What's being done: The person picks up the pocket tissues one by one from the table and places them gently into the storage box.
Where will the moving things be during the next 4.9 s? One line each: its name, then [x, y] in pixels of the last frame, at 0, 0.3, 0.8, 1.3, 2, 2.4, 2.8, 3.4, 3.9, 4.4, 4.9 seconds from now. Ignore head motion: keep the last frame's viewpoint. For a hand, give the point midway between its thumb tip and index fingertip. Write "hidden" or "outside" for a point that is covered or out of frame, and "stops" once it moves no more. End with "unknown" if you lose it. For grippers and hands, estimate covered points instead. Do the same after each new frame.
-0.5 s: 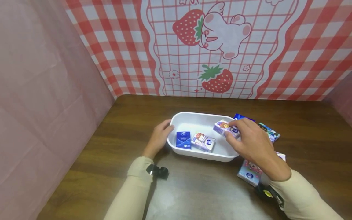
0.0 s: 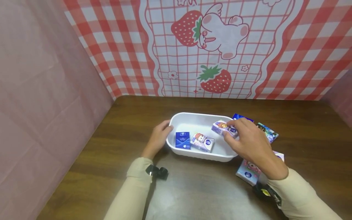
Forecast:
lilac cartoon pocket tissue pack: [224, 128] [224, 128] [223, 129] [220, 127] [219, 127] [217, 128] [215, 129] stops
right hand: [228, 129] [228, 129] [227, 129] [224, 128] [222, 128] [220, 128] [218, 128] [217, 129] [216, 130] stops

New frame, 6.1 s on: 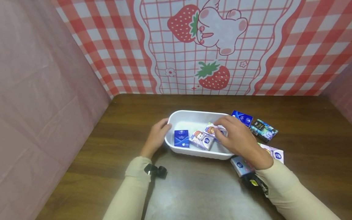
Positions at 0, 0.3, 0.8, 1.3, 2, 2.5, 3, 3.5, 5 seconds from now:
lilac cartoon pocket tissue pack: [272, 153] [272, 153] [272, 153] [272, 153] [272, 153] [272, 153] hidden hidden [259, 149]
right hand: [217, 128] [219, 129] [222, 131] [225, 132] [229, 135] [234, 138] [239, 138] [243, 139] [254, 147]

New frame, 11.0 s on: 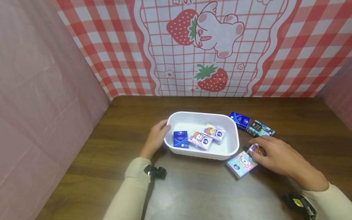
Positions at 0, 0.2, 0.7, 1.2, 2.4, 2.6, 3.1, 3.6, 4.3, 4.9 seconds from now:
lilac cartoon pocket tissue pack: [258, 150] [258, 150] [257, 150] [256, 149] [254, 144] [252, 143] [252, 143] stops
right hand: [251, 148] [250, 148] [249, 148] [249, 146] [247, 141] [246, 141] [245, 139] stops

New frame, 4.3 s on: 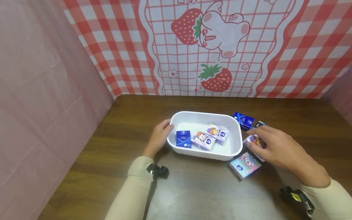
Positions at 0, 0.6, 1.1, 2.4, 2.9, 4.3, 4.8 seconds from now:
lilac cartoon pocket tissue pack: [256, 143] [256, 142] [254, 140] [248, 139] [246, 140] [241, 139] [239, 139]
right hand: [249, 139] [249, 138] [245, 138] [241, 136] [238, 136] [234, 135] [232, 136]

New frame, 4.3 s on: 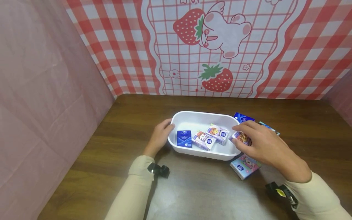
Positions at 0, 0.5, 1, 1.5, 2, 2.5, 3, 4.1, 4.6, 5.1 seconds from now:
lilac cartoon pocket tissue pack: [242, 139] [240, 139] [236, 136] [234, 134] [232, 135] [231, 135] [227, 139] [224, 144] stops
right hand: [235, 136] [233, 136] [230, 134] [229, 132] [227, 132] [226, 133] [221, 137] [220, 140] [220, 140] [225, 138]

